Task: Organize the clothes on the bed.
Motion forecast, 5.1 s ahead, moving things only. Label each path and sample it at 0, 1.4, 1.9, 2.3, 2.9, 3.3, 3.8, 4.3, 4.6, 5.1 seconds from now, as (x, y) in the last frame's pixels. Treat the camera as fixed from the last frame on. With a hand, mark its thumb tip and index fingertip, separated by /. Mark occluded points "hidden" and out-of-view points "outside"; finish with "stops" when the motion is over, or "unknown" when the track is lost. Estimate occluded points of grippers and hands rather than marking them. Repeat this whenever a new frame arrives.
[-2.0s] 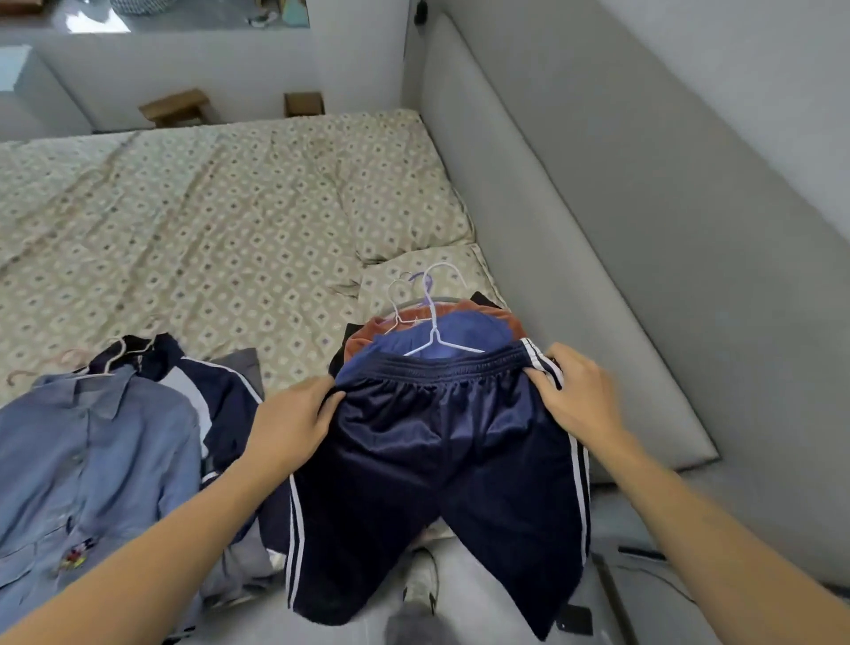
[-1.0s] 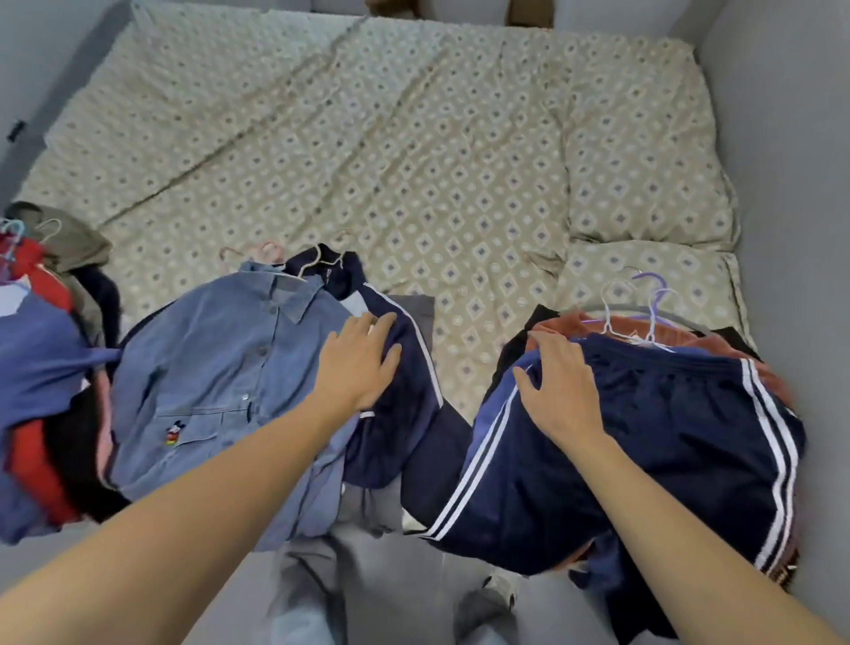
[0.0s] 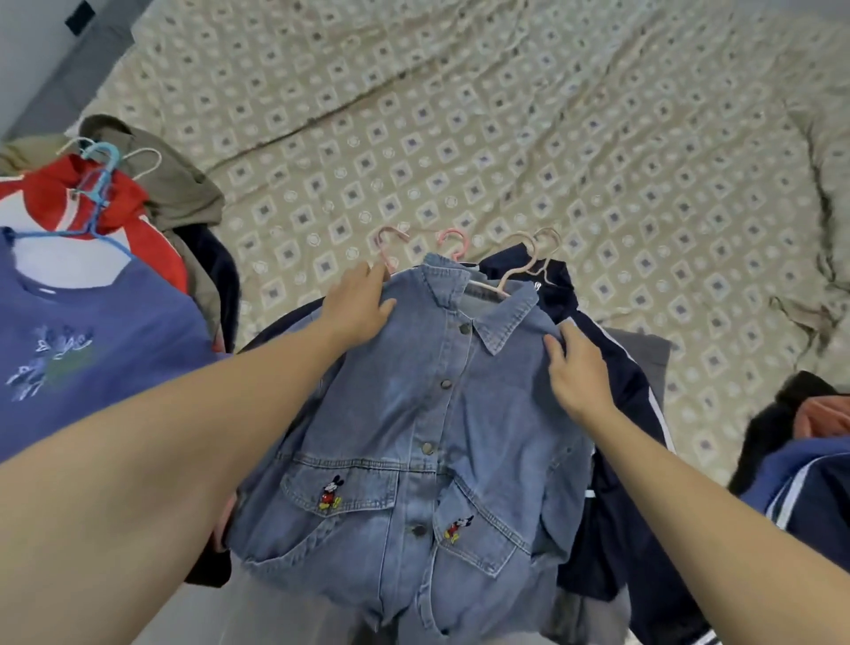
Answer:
denim jacket on hanger: (425, 439) hidden hidden hidden hidden outside outside (92, 395) (134, 320) (134, 320)

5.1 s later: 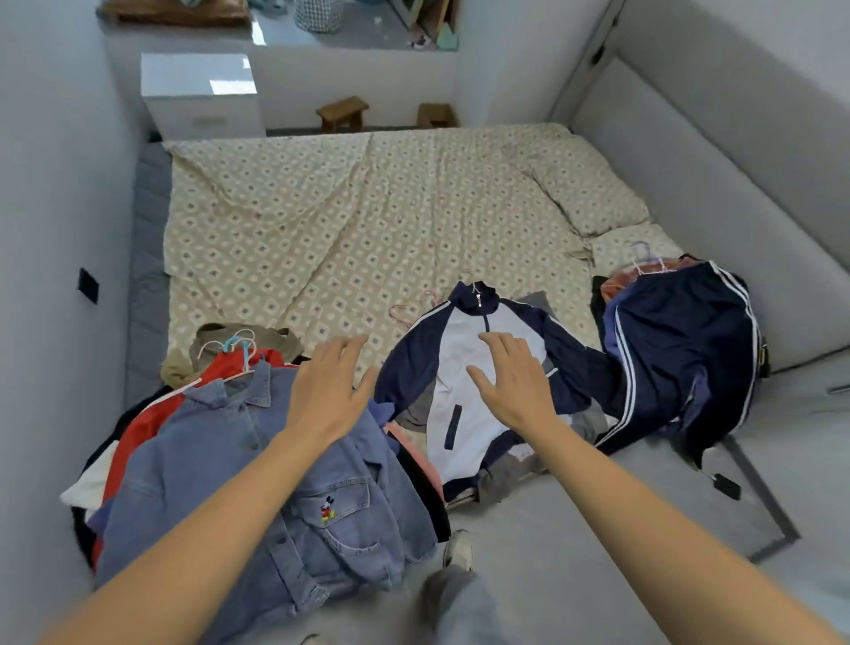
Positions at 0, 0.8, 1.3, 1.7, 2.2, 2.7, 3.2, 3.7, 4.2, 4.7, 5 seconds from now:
white and navy zip jacket on hanger: (478, 379) (478, 379) (489, 367) (503, 345) (531, 258) (446, 289) (326, 627) (299, 637) (290, 529) (293, 506) (278, 495)
left hand: (373, 365)/(361, 341) (457, 315)/(448, 303) (446, 302)/(445, 309) (456, 269)/(454, 275) (447, 181)/(443, 183) (250, 177)/(211, 224) outside outside (121, 501)/(94, 531) (184, 418)/(172, 415) (268, 381)/(262, 369)
right hand: (472, 365)/(483, 338) (512, 321)/(513, 305) (514, 310)/(518, 301) (547, 274)/(561, 281) (614, 192)/(632, 202) (602, 186)/(647, 202) (433, 487)/(477, 498) (342, 592)/(384, 595) (284, 431)/(307, 436) (291, 375)/(298, 362) (338, 361)/(342, 347)

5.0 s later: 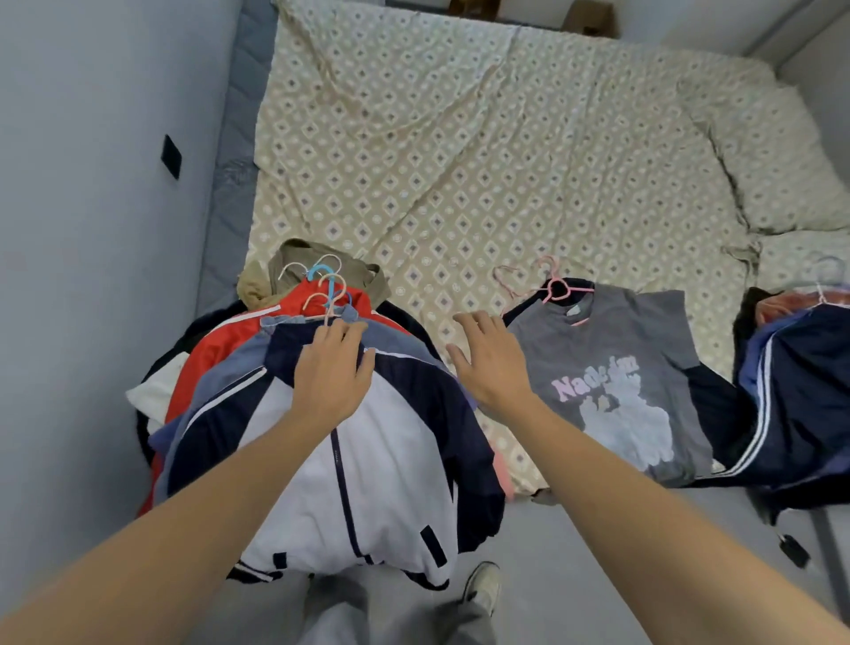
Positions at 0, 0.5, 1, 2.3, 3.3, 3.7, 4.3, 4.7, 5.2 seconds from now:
gray printed T-shirt on pink hanger: (611, 392) (611, 392) (611, 392) (781, 430) outside outside (339, 478) (336, 450) (336, 450)
left hand: (367, 350)/(361, 331) (551, 342)/(539, 323) (545, 330)/(528, 315) (830, 301)/(801, 309) unknown
right hand: (453, 346)/(458, 325) (616, 338)/(614, 318) (615, 308)/(612, 288) outside unknown

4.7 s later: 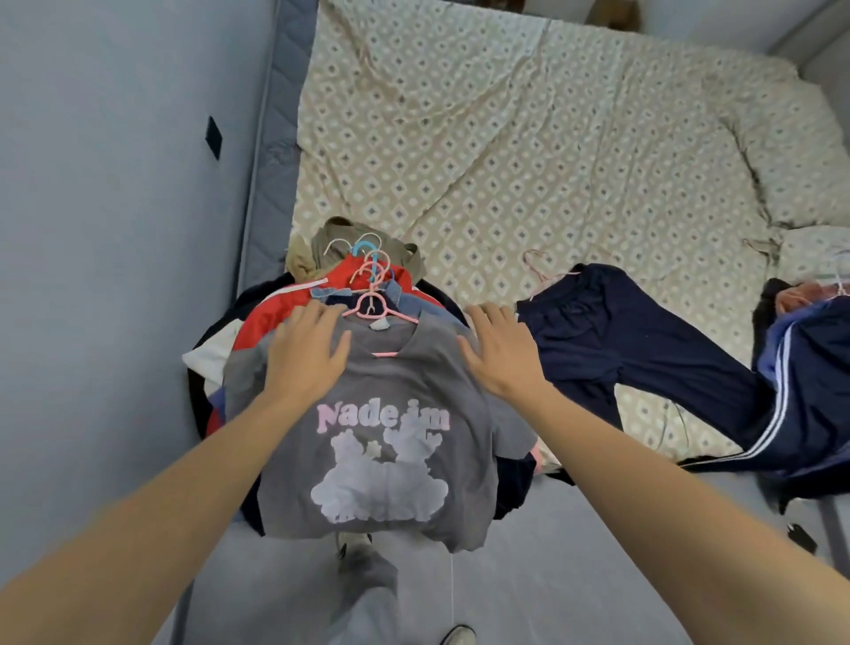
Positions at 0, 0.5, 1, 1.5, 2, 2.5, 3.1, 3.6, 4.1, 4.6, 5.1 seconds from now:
plain navy pants on pink hanger: (604, 339) (604, 339) (604, 339) (604, 333) (752, 291) outside outside hidden outside outside outside
left hand: (343, 336)/(338, 314) (514, 317)/(505, 294) (542, 323)/(527, 317) (547, 311)/(544, 317) (701, 230)/(699, 238) outside unknown
right hand: (463, 338)/(471, 320) (593, 317)/(597, 294) (601, 296)/(600, 275) (622, 277)/(620, 271) (781, 223)/(795, 225) outside unknown

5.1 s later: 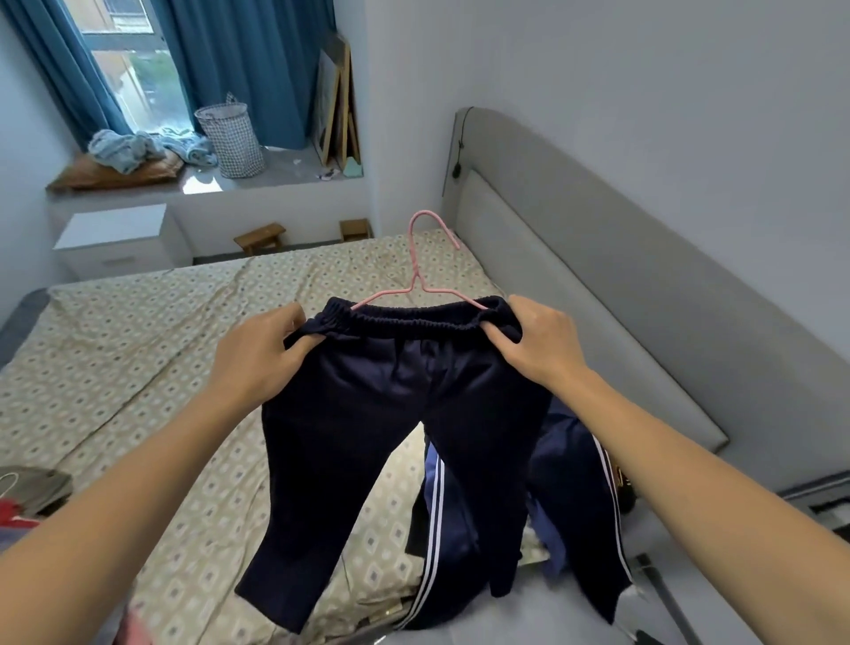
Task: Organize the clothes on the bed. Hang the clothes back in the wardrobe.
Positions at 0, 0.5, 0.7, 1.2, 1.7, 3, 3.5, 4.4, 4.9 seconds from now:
plain navy pants on pink hanger: (412, 399) (516, 504) (561, 529) (662, 608) (563, 478) (499, 449) stops
left hand: (319, 331)/(299, 337) (402, 420)/(376, 431) (447, 439)/(419, 448) (525, 507)/(494, 527) (476, 426)/(470, 430) (308, 448)/(284, 435) outside outside outside
right hand: (486, 325)/(515, 328) (601, 402)/(637, 409) (665, 423)/(696, 430) (769, 474)/(820, 491) (610, 398)/(629, 395) (394, 391)/(390, 359) (61, 636)/(62, 563) outside outside

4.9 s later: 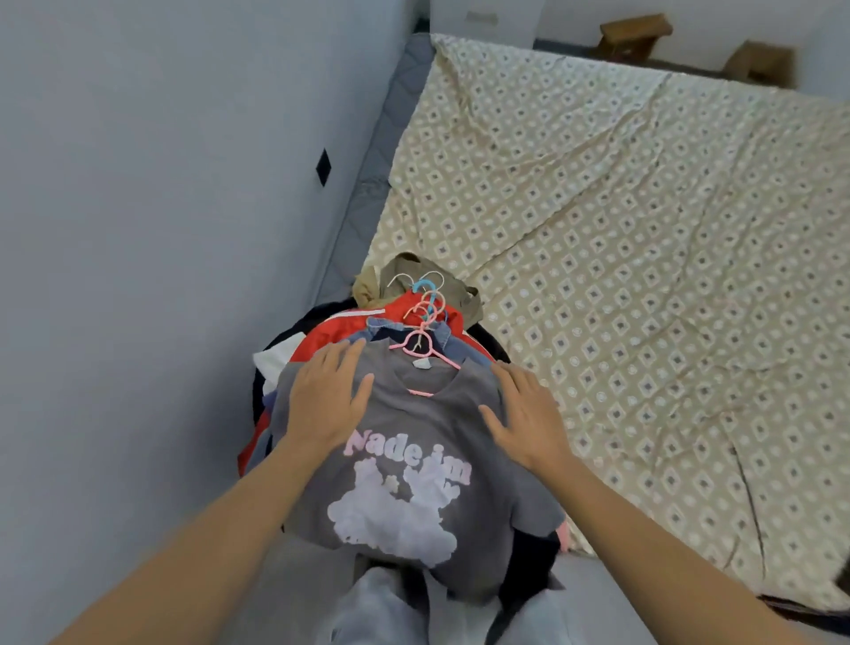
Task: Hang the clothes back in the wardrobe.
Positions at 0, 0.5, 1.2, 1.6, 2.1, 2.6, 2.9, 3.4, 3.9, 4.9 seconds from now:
gray printed T-shirt on pink hanger: (405, 472) (405, 472) (424, 461) (519, 476) outside outside outside outside outside hidden
left hand: (366, 375)/(356, 343) (351, 372)/(343, 356) (373, 342)/(359, 350) (471, 266)/(440, 285) outside unknown
right hand: (483, 407)/(492, 370) (478, 394)/(484, 382) (542, 397)/(537, 379) (734, 363)/(750, 401) outside unknown

